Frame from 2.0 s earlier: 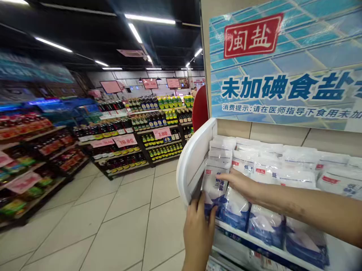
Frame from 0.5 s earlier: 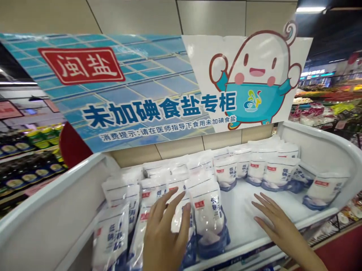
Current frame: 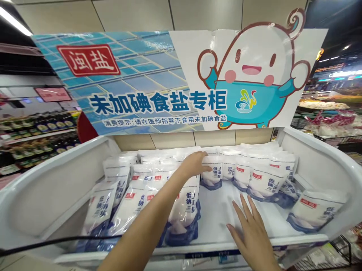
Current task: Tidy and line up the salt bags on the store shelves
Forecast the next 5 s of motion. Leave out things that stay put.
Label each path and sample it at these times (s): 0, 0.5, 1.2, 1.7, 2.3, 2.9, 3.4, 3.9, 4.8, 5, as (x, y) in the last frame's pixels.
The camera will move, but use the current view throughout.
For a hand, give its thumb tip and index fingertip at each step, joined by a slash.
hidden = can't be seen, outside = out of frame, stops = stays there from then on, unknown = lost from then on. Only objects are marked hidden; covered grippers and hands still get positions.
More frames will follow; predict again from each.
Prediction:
white and blue salt bag: (243, 174) (243, 174) (243, 174) (243, 174) (249, 186) (213, 184) (210, 181) stops
white and blue salt bag: hidden hidden hidden (259, 206) (259, 206) (259, 206) (254, 210) (260, 216) (207, 198) (211, 197)
white and blue salt bag: (266, 183) (266, 183) (266, 183) (266, 183) (266, 183) (266, 183) (266, 183) (266, 183) (266, 183) (267, 193)
right hand: (229, 225)/(233, 203) (230, 225)/(235, 205) (230, 224)/(236, 203) (230, 221)/(240, 195) (230, 221)/(240, 195) (231, 221)/(235, 199) (231, 260)/(222, 231) outside/(229, 259) unknown

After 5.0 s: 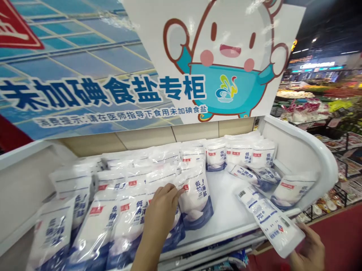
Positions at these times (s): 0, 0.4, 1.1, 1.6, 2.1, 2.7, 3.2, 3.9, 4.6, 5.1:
white and blue salt bag: (195, 197) (196, 197) (179, 180) (179, 180) hidden hidden hidden hidden hidden hidden
white and blue salt bag: (265, 224) (255, 219) (198, 209) (200, 205) (198, 196) (200, 204) stops
white and blue salt bag: (244, 175) (244, 175) (244, 175) (244, 175) (244, 175) (240, 172) (235, 169) (215, 164) (217, 169) (217, 169)
white and blue salt bag: (267, 178) (267, 178) (267, 178) (267, 178) (267, 178) (267, 178) (267, 178) (267, 178) (253, 178) (244, 209)
left hand: (181, 190)/(179, 201) (183, 186)/(182, 199) (173, 194)/(176, 204) (179, 207)/(178, 185) (199, 221)/(205, 202) (201, 225)/(196, 200) (201, 230)/(199, 204) (199, 231)/(203, 208) (200, 228)/(203, 208) (217, 239)/(214, 207)

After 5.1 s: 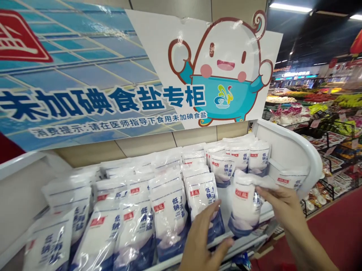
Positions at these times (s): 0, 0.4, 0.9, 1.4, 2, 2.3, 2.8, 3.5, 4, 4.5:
white and blue salt bag: (247, 203) (235, 193) (249, 198) (250, 205) (225, 174) (225, 177) (224, 177) (219, 166) hidden hidden
white and blue salt bag: (290, 179) (290, 179) (290, 179) (290, 179) (290, 179) (290, 179) (281, 193) (227, 194) (224, 179) (227, 182)
left hand: (226, 233)/(220, 204) (237, 202)/(231, 191) (220, 162)/(218, 154) (216, 153)/(215, 152) (219, 151)/(220, 150) (216, 170)/(222, 164) (220, 177)/(219, 157) (208, 156)/(210, 155) (225, 211)/(229, 194) (237, 203)/(230, 188)
right hand: (256, 188)/(253, 181) (244, 189)/(239, 185) (254, 188)/(247, 187) (246, 215)/(242, 206) (218, 181)/(218, 176) (264, 183)/(269, 166) (292, 185)/(292, 187) (225, 209)/(226, 174) (224, 190)/(231, 169) (254, 158)/(255, 145)

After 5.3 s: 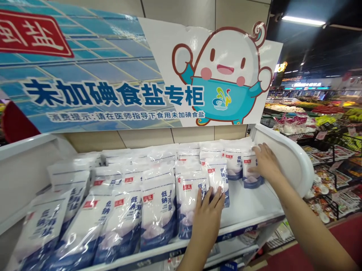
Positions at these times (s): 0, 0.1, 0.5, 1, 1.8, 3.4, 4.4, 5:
white and blue salt bag: (253, 170) (255, 176) (260, 180) (228, 199) (220, 197) (221, 200) stops
white and blue salt bag: hidden (255, 158) (255, 158) (255, 158) (256, 166) (266, 175) (246, 176) (249, 176)
white and blue salt bag: hidden hidden hidden hidden hidden hidden (250, 161) (259, 172)
left hand: (222, 205)/(226, 196) (222, 205)/(226, 196) (216, 205)/(226, 196) (205, 204)/(211, 192) (225, 212)/(230, 197) (238, 160)/(243, 147) (236, 172)/(242, 159) (234, 171)/(241, 160)
right hand: (253, 170)/(254, 151) (258, 171)/(259, 157) (254, 179)/(258, 173) (226, 202)/(225, 187) (257, 165)/(259, 153) (262, 181)/(255, 165) (250, 150)/(243, 142) (264, 164)/(264, 160)

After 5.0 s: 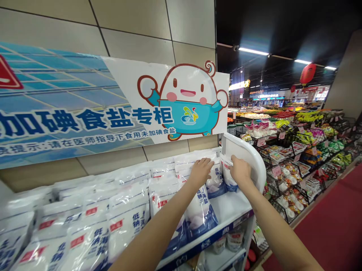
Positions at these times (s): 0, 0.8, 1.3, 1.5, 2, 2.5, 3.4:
white and blue salt bag: (229, 173) (226, 199) (221, 197) (220, 193) (220, 194) (219, 194) (217, 192)
left hand: (209, 177)/(213, 166) (207, 173)/(213, 165) (212, 171)/(211, 163) (210, 168)/(210, 162) (199, 168)/(201, 163) (221, 199)/(205, 180) (206, 231)/(204, 207)
right hand: (231, 166)/(232, 162) (231, 191)/(229, 189) (216, 182)/(219, 159) (218, 200)/(232, 173) (216, 187)/(232, 171) (218, 159)/(210, 160) (215, 205)/(224, 179)

